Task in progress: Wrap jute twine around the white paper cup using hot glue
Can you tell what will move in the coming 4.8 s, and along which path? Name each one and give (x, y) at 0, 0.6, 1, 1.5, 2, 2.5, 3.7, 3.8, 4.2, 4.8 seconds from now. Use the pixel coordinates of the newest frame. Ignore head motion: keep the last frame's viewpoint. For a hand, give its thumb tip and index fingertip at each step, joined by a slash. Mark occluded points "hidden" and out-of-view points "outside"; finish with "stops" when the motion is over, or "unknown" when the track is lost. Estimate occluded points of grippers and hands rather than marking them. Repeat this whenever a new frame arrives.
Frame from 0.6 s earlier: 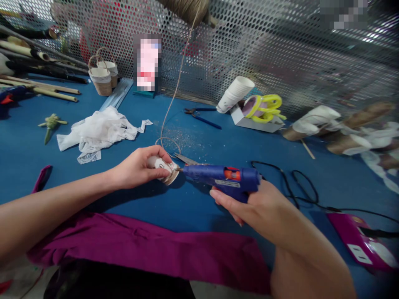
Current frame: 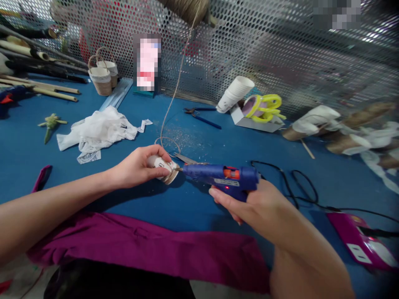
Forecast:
blue hot glue gun: (224, 178) (224, 181) (224, 175) (224, 175) (220, 171) (225, 175) (225, 179) (225, 176) (219, 169) (235, 136)
right hand: (212, 191)/(238, 219) (209, 192)/(225, 212) (208, 185)/(229, 205) (209, 187)/(230, 205) (208, 184)/(223, 200) (209, 186)/(232, 207) (210, 190)/(228, 207) (210, 187)/(228, 205) (206, 182)/(218, 196) (225, 143)/(227, 151)

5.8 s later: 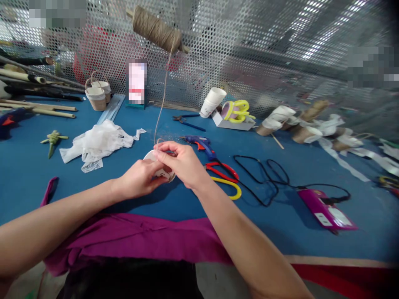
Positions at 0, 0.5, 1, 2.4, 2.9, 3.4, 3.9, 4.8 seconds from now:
white printed paper cup: (161, 169) (165, 169) (165, 169) (166, 168) (162, 164) (156, 155) (159, 155) (160, 160)
jute twine strand: (155, 140) (167, 144) (168, 145) (161, 146) (158, 142) (157, 135) (155, 135) (155, 139)
left hand: (167, 177)/(168, 174) (172, 177)/(172, 157) (172, 176)/(172, 157) (171, 176)/(173, 160) (169, 163)/(165, 152) (162, 153)/(158, 145) (164, 159)/(163, 149) (166, 165)/(170, 153)
right hand: (154, 150)/(155, 154) (183, 140)/(185, 143) (186, 141)/(187, 146) (175, 149)/(176, 156) (171, 151)/(172, 158) (172, 152)/(174, 156) (175, 147)/(175, 157) (172, 157)/(176, 163)

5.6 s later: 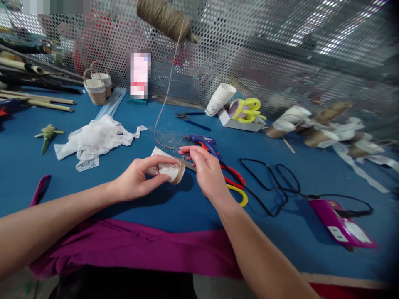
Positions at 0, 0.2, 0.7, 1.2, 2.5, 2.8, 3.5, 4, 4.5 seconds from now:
white printed paper cup: (167, 167) (168, 169) (168, 172) (164, 168) (158, 159) stops
blue hot glue gun: (206, 143) (206, 143) (206, 143) (206, 143) (207, 161) (206, 157) (202, 165) stops
jute twine strand: (156, 140) (156, 140) (156, 139) (158, 131) stops
left hand: (168, 176)/(177, 164) (169, 179)/(178, 166) (168, 180)/(177, 167) (166, 174)/(171, 165) (160, 158)/(163, 154) (160, 156)/(162, 152) (156, 160)/(160, 153) stops
right hand: (190, 149)/(178, 152) (187, 149)/(175, 152) (185, 148)/(169, 147) (209, 148)/(210, 146) (193, 170)/(205, 182) (192, 165)/(205, 181) (189, 171)/(191, 180) (190, 172)/(194, 183) (189, 174)/(206, 190)

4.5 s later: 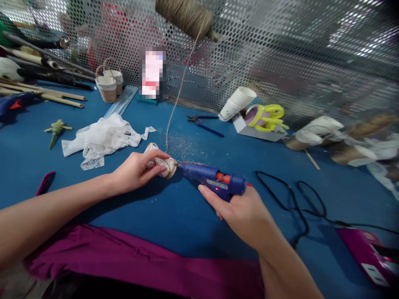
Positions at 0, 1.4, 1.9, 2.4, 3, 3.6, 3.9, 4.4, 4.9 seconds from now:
blue hot glue gun: (214, 180) (213, 182) (215, 179) (214, 181) (212, 175) (214, 180) (217, 179) (214, 179) (210, 172)
right hand: (199, 185)/(217, 206) (197, 188)/(200, 192) (198, 186)/(214, 206) (198, 188)/(218, 209) (198, 180)/(210, 199) (199, 185)/(216, 205) (199, 185)/(217, 206) (198, 186)/(221, 209) (196, 178)/(206, 194)

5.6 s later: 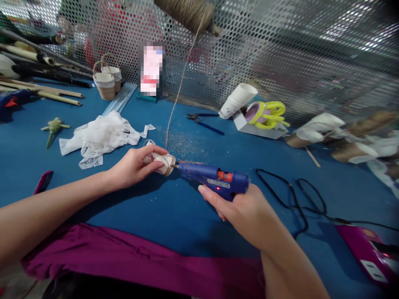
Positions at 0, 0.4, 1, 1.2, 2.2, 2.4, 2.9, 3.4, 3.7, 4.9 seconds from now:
white printed paper cup: (161, 160) (161, 161) (162, 162) (162, 162) (162, 161) (163, 160) (168, 175) (169, 179) (170, 182) (173, 190)
blue hot glue gun: (216, 179) (214, 173) (218, 170) (216, 170) (220, 149) (221, 147) (223, 155) stops
jute twine strand: (168, 131) (168, 131) (168, 131) (168, 131) (168, 131) (168, 131) (168, 131) (174, 148) (194, 136) (193, 140)
left hand: (162, 162)/(165, 155) (162, 164)/(167, 156) (162, 166)/(168, 159) (162, 167)/(168, 159) (163, 167)/(169, 159) (162, 167)/(169, 158) (171, 194)/(182, 187) unknown
right hand: (199, 185)/(209, 202) (198, 179)/(208, 196) (201, 177)/(217, 198) (201, 178)/(217, 198) (209, 155)/(210, 156) (213, 150)/(215, 156) (198, 150)/(185, 158) (178, 175)/(170, 172) (210, 153)/(206, 156) (201, 156)/(198, 159)

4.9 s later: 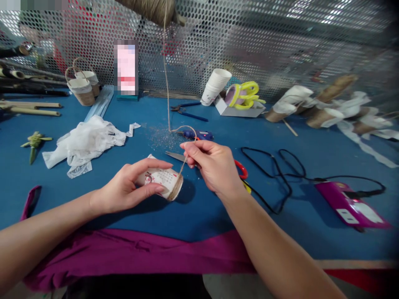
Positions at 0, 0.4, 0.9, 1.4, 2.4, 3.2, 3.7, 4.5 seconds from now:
white printed paper cup: (162, 180) (162, 180) (161, 179) (157, 175) (154, 167) (152, 161) stops
jute twine strand: (175, 130) (172, 133) (166, 137) (163, 139) (159, 138) stops
left hand: (162, 185)/(171, 168) (162, 186)/(170, 170) (161, 185)/(169, 169) (159, 178)/(165, 162) (156, 165)/(158, 150) (154, 166)/(158, 153) (155, 167)/(157, 146) (154, 166)/(159, 147)
right hand: (183, 144)/(181, 148) (176, 148)/(178, 155) (169, 153)/(173, 161) (165, 158)/(167, 163) (180, 143)/(180, 148) (164, 171)/(171, 170) (166, 170)/(172, 171) (170, 165)/(174, 171)

